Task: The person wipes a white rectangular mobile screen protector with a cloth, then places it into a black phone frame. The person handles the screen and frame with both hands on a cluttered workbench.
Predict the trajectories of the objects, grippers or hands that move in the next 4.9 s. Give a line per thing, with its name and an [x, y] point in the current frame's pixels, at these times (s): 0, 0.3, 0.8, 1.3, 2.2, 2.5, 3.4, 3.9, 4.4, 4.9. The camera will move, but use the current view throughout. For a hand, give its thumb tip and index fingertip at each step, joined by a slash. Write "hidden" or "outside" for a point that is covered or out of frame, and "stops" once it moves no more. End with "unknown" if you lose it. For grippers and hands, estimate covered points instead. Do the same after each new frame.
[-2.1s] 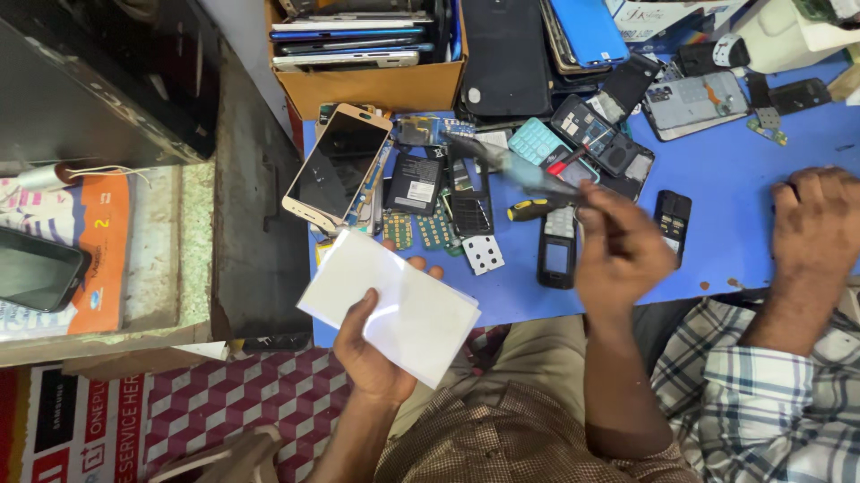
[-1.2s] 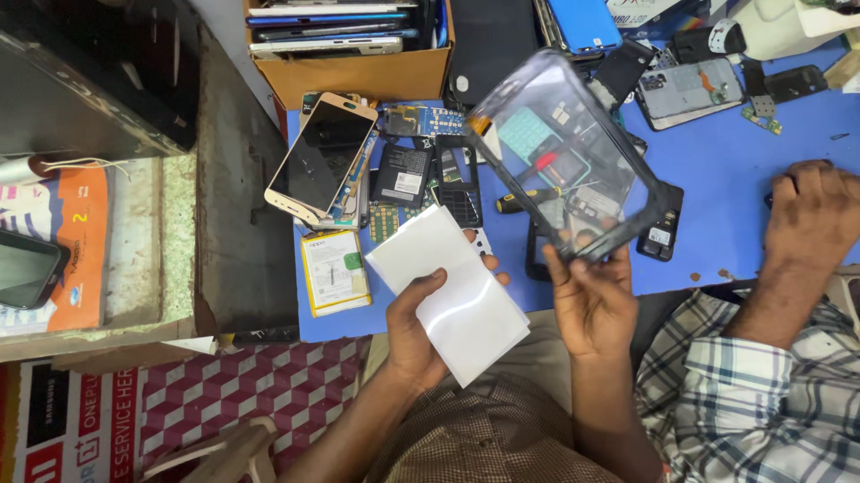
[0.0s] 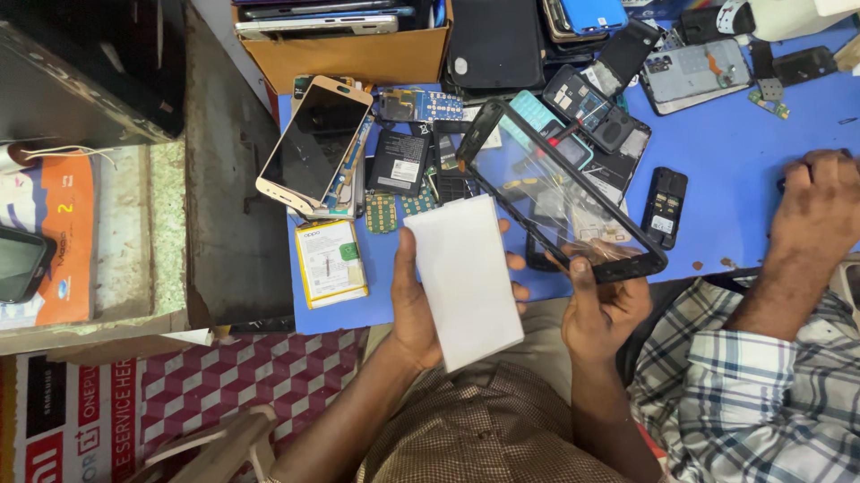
white rectangular screen sheet: [464, 282] [473, 292] [484, 336] [498, 362] [476, 269] [480, 271] [476, 272] stops
black tablet frame with clear glass: [560, 190] [558, 198] [538, 230] [560, 214] [486, 268] [490, 271] [480, 266] [477, 272] stops
left hand: [393, 228]/[505, 221] [394, 229]/[508, 227] [406, 264]/[519, 273] [433, 297]/[549, 321] [399, 226]/[503, 216] [397, 222]/[506, 212] [403, 211]/[507, 205] [406, 217]/[504, 213] stops
right hand: [580, 262]/[592, 248] [580, 263]/[597, 250] [584, 271]/[598, 267] [602, 263]/[620, 261] [534, 312]/[536, 313] [534, 315]/[532, 318] [538, 342]/[520, 321] [495, 399]/[518, 329] [501, 365]/[524, 328] [501, 375]/[527, 331]

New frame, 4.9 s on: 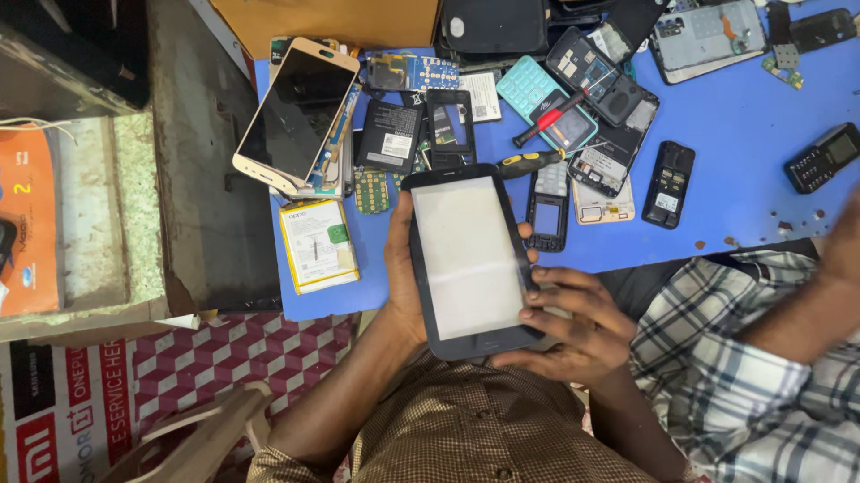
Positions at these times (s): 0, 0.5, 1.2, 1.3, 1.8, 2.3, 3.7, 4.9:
white rectangular screen sheet: [469, 260] [461, 267] [469, 255] [470, 253] [478, 256] [479, 261] [466, 251] [555, 207]
black tablet frame with clear glass: [470, 260] [463, 268] [471, 256] [472, 255] [479, 257] [480, 264] [467, 253] [555, 207]
left hand: [394, 194]/[502, 199] [387, 197]/[495, 203] [386, 191]/[502, 187] [387, 191]/[503, 186] [398, 199]/[514, 194] [405, 202]/[511, 199] [386, 197]/[502, 186] [473, 258]/[454, 186]
right hand: [500, 364]/[527, 319] [504, 351]/[520, 307] [527, 331]/[548, 291] [524, 331]/[550, 288] [513, 308]/[564, 251] [535, 321]/[553, 265] [517, 359]/[530, 313] [580, 277]/[594, 261]

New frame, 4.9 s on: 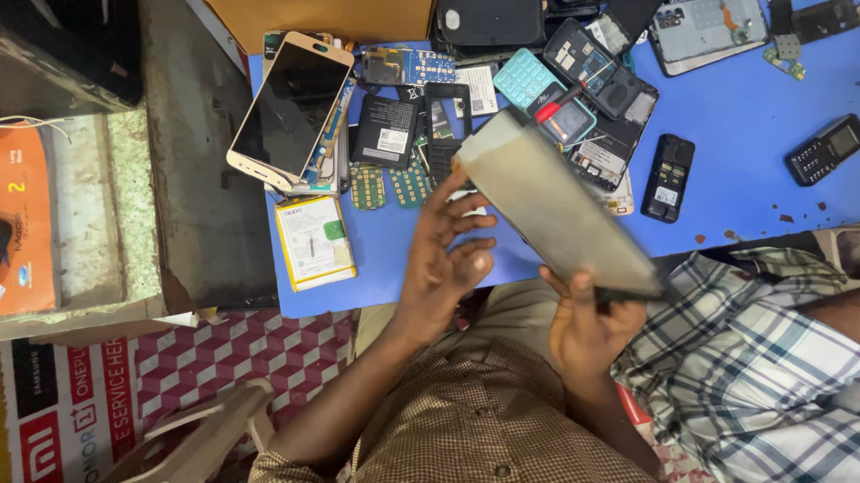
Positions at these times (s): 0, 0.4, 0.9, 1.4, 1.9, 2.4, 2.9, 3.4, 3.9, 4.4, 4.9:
white rectangular screen sheet: [558, 204] [518, 201] [494, 220] [480, 242] [474, 240] [478, 250] [464, 256] [463, 253] [457, 257] [480, 282] [481, 278]
black tablet frame with clear glass: [558, 204] [518, 201] [494, 220] [479, 242] [473, 239] [476, 248] [462, 252] [461, 250] [455, 254] [480, 278] [481, 274]
left hand: [475, 256]/[456, 183] [437, 212]/[401, 165] [444, 203]/[417, 153] [453, 214]/[433, 152] [485, 229]/[454, 165] [495, 240]/[456, 165] [416, 221]/[416, 195] [417, 227]/[423, 202] [413, 247]/[422, 247] [446, 266]/[446, 279] [435, 265]/[447, 271]
right hand: [583, 275]/[597, 259] [561, 270]/[561, 248] [536, 304]/[517, 278] [504, 329]/[481, 300] [482, 338]/[466, 307] [484, 344]/[461, 316] [487, 354]/[443, 330] [509, 287]/[503, 253] [517, 286]/[509, 253] [517, 240]/[517, 218] [520, 229]/[518, 237]

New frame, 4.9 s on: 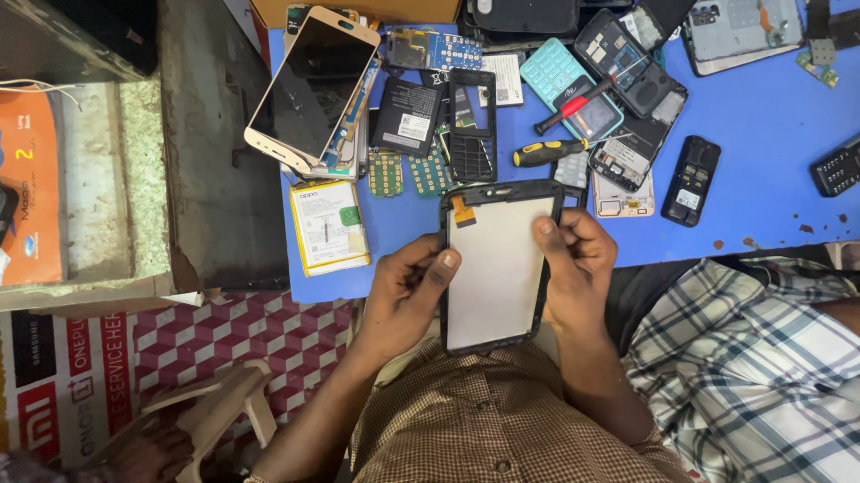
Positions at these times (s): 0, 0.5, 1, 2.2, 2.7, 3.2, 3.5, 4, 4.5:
white rectangular screen sheet: [499, 272] [484, 264] [497, 265] [518, 243] [487, 204] [504, 225] [487, 241] [475, 274] [471, 276]
black tablet frame with clear glass: [499, 268] [483, 260] [496, 261] [519, 238] [487, 200] [505, 219] [488, 237] [476, 270] [472, 272]
left hand: [454, 257]/[464, 263] [438, 254]/[444, 223] [458, 266]/[464, 242] [467, 291]/[481, 262] [443, 259]/[446, 230] [448, 263]/[450, 240] [425, 259]/[435, 219] [445, 245]/[451, 227] [441, 244]/[440, 223]
right hand: [542, 224]/[538, 232] [524, 241]/[525, 226] [533, 229]/[542, 251] [560, 201]/[561, 231] [527, 235]/[525, 212] [535, 221]/[574, 174] [563, 212]/[623, 137] [517, 216]/[520, 205] [511, 229]/[508, 193]

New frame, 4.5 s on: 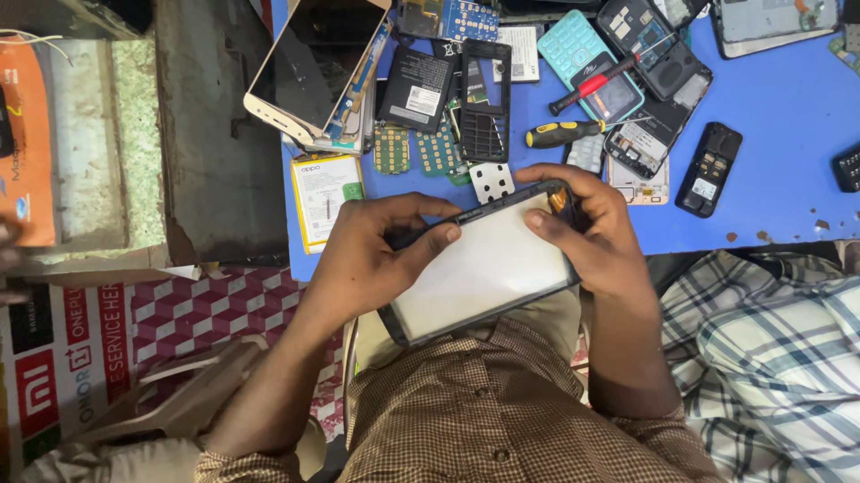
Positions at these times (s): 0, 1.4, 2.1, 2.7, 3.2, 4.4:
white rectangular screen sheet: [481, 268] [475, 203] [404, 230] [420, 230] [416, 224] [389, 222]
black tablet frame with clear glass: [482, 264] [476, 203] [405, 230] [422, 231] [418, 225] [390, 224]
black tablet back cover: outside outside outside outside outside [607, 159]
left hand: [452, 234]/[451, 212] [418, 248]/[391, 180] [341, 251]/[404, 170] [341, 196]/[429, 150] [344, 190]/[429, 143] [313, 234]/[387, 145]
right hand: [525, 221]/[523, 183] [539, 230]/[575, 132] [524, 247]/[509, 199] outside outside [681, 244]/[710, 181]

